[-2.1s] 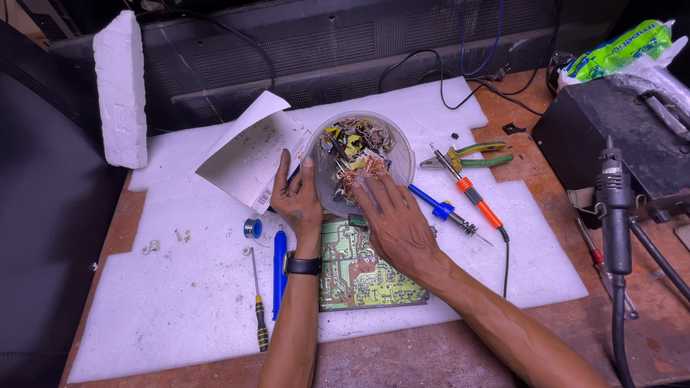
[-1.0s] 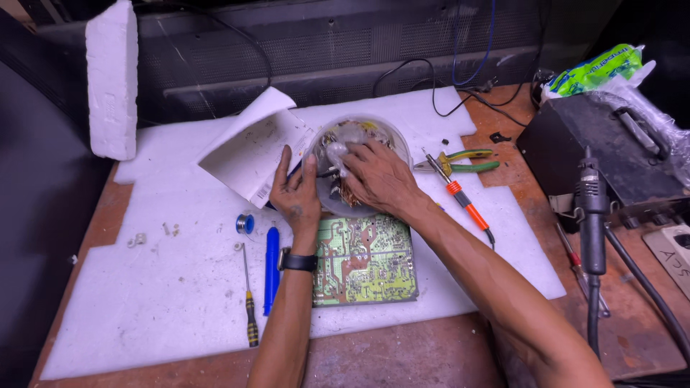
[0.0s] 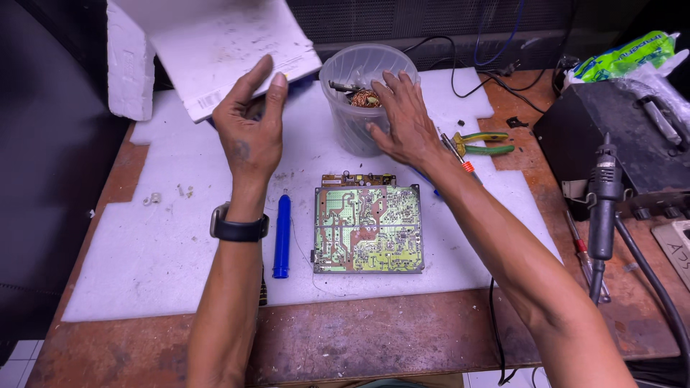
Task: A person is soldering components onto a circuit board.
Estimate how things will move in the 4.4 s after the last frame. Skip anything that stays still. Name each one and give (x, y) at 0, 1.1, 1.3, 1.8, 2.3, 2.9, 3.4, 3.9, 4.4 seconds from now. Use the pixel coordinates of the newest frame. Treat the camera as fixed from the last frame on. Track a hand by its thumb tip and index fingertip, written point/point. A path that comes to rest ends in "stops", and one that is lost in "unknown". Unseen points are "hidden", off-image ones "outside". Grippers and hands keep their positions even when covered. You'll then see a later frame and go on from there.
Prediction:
clear plastic tub of scrap parts: (367, 99) (360, 74) (358, 66) (358, 66) (358, 66) (361, 105) (368, 106) (463, 36) (521, 78)
blue-covered notebook: (232, 52) (359, 100) (372, 101) (370, 135) (343, 128) (357, 42) (350, 65) outside (526, 19)
left hand: (283, 79)/(269, 57) (358, 197)/(316, 94) (348, 158)/(337, 118) (342, 155)/(362, 128) (354, 127)/(345, 116) (327, 129)/(307, 110) (287, 185)/(264, 167) (283, 198)/(263, 178) (273, 198)/(249, 177)
right hand: (368, 125)/(371, 84) (346, 155)/(349, 137) (349, 152)/(364, 126) (390, 115)/(424, 60) (381, 136)/(403, 75) (388, 84)/(388, 50) (383, 130)/(391, 106) (467, 61)/(487, 36) (522, 86)/(549, 72)

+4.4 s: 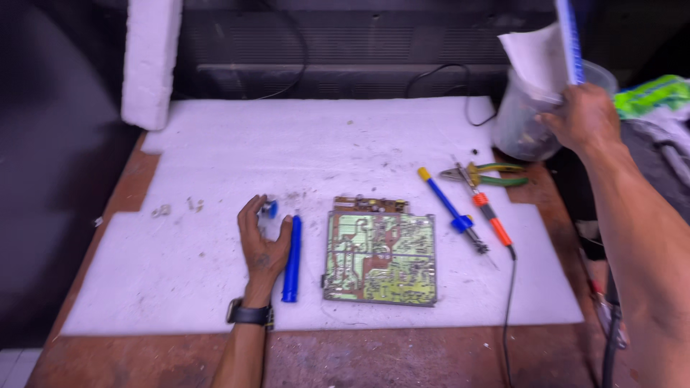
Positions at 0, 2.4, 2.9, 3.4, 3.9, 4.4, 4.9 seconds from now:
blue-covered notebook: (550, 54) hidden hidden (611, 92) stops
blue desoldering pump barrel: (292, 259) (292, 259) (291, 245) (383, 282) (419, 317) (565, 343) (533, 323)
left hand: (287, 218)/(264, 195) (286, 230)/(269, 211) (288, 224)/(285, 217) (367, 265)/(352, 241) (422, 325)/(383, 302) (520, 351)/(541, 359) (525, 327)/(507, 313)

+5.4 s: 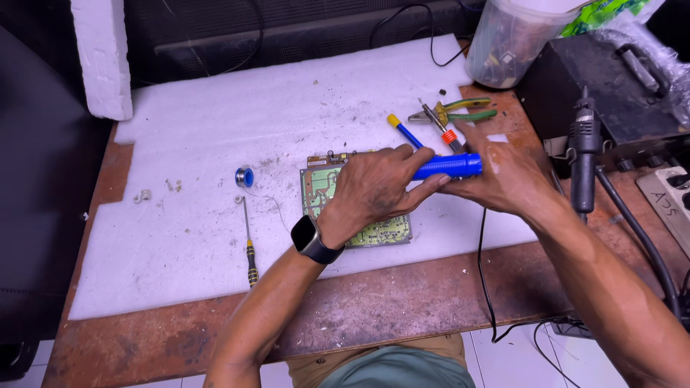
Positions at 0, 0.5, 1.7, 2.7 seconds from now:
blue desoldering pump barrel: (431, 168) (436, 169) (378, 152) (382, 154)
blue pump plunger with yellow cap: (412, 139) (412, 139) (419, 144) (519, 98)
left hand: (445, 179)/(427, 158) (444, 182)/(441, 156) (389, 164)/(379, 146) (393, 160)/(386, 146)
right hand: (441, 186)/(457, 127) (454, 186)/(460, 161) (417, 158)/(432, 152) (487, 106)/(480, 98)

